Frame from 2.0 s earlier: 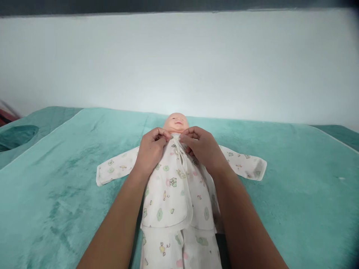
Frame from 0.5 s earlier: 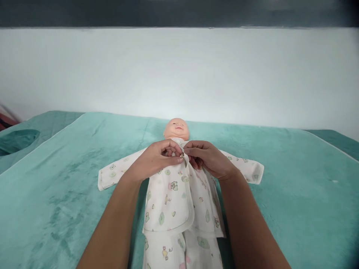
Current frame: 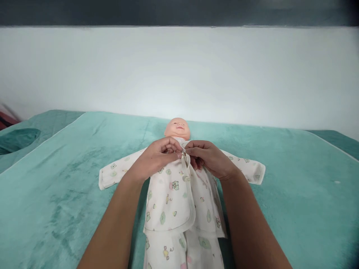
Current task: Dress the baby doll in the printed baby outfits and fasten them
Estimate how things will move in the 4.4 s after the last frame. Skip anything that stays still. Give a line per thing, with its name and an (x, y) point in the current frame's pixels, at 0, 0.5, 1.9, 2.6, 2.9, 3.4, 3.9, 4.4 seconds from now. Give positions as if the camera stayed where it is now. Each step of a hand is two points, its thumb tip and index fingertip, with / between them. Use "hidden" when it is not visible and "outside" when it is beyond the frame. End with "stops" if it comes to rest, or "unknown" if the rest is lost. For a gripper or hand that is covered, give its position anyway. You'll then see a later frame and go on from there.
left hand: (183, 154)/(181, 154) (184, 152)/(181, 152) (180, 154)/(175, 151) (165, 136)/(156, 144) (156, 131)/(147, 142) (135, 123)/(140, 148) (139, 122)/(140, 149) (144, 121)/(151, 138)
right hand: (185, 151)/(187, 157) (184, 150)/(187, 158) (188, 143)/(191, 150) (205, 124)/(206, 149) (207, 123)/(211, 153) (209, 123)/(212, 151) (214, 123)/(212, 151) (197, 125)/(189, 140)

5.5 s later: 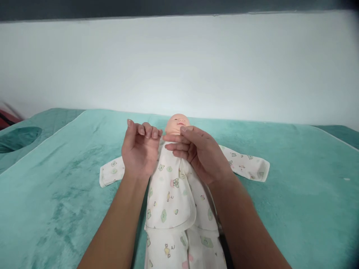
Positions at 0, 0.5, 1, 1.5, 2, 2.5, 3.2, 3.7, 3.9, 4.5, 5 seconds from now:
left hand: (131, 117)/(142, 136) (116, 118)/(136, 137) (109, 117)/(129, 139) (114, 118)/(128, 142) (110, 117)/(124, 143) (111, 117)/(125, 143) (117, 118)/(128, 143) (120, 117)/(131, 143) (121, 118)/(132, 143) (115, 119)/(131, 143) (111, 120)/(129, 145)
right hand: (181, 127)/(180, 137) (164, 140)/(159, 141) (159, 144)/(161, 149) (155, 146)/(166, 151) (156, 145)/(169, 151) (154, 150)/(168, 150) (152, 148)/(164, 152) (151, 149)/(162, 153) (151, 149)/(163, 151) (156, 149)/(169, 150) (160, 149)/(173, 146)

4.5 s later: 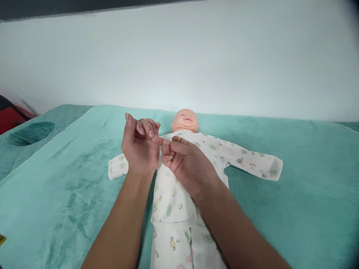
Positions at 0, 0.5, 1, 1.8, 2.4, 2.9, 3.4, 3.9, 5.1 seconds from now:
left hand: (124, 112)/(139, 137) (120, 113)/(137, 139) (128, 114)/(141, 140) (127, 114)/(142, 134) (132, 113)/(143, 140) (130, 113)/(140, 139) (132, 113)/(142, 139) (126, 112)/(140, 139) (133, 113)/(147, 138)
right hand: (165, 143)/(178, 145) (169, 144)/(182, 141) (165, 140)/(175, 144) (169, 139)/(182, 142) (166, 138)/(175, 142) (166, 143)/(178, 140) (163, 138)/(176, 147) (165, 144)/(176, 141) (162, 142)/(169, 141)

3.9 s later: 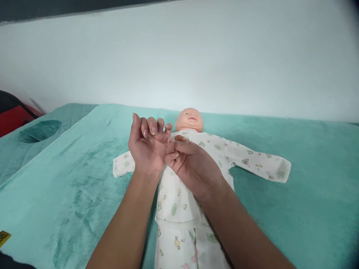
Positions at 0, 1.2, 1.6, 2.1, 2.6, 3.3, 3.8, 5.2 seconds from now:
left hand: (131, 110)/(145, 138) (138, 112)/(151, 137) (138, 112)/(151, 138) (137, 113)/(156, 142) (141, 115)/(159, 143) (147, 112)/(159, 135) (182, 127)/(183, 125) (184, 133)/(188, 137)
right hand: (170, 143)/(181, 140) (167, 141)/(174, 141) (167, 142)/(168, 139) (166, 141)/(164, 139) (167, 139)/(169, 143) (174, 132)/(184, 140) (190, 124)/(211, 128) (194, 135)/(197, 138)

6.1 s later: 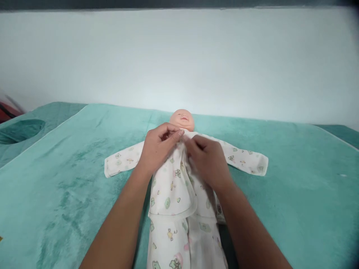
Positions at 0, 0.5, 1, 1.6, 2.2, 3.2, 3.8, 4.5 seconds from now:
left hand: (182, 133)/(181, 137) (179, 170)/(183, 170) (183, 174)/(179, 178) (186, 172)/(184, 173) (196, 167)/(192, 168) (193, 167)/(189, 165) (194, 170)/(188, 168) (188, 171)/(186, 165)
right hand: (188, 139)/(194, 155) (186, 177)/(193, 182) (190, 178)/(190, 178) (191, 169)/(196, 178) (196, 162)/(202, 175) (195, 171)/(194, 173) (188, 176)/(194, 170) (187, 178)/(195, 169)

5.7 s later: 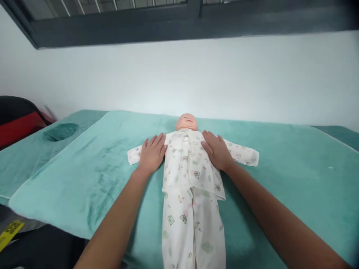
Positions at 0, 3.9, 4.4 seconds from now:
right hand: (204, 145)/(202, 134) outside unknown

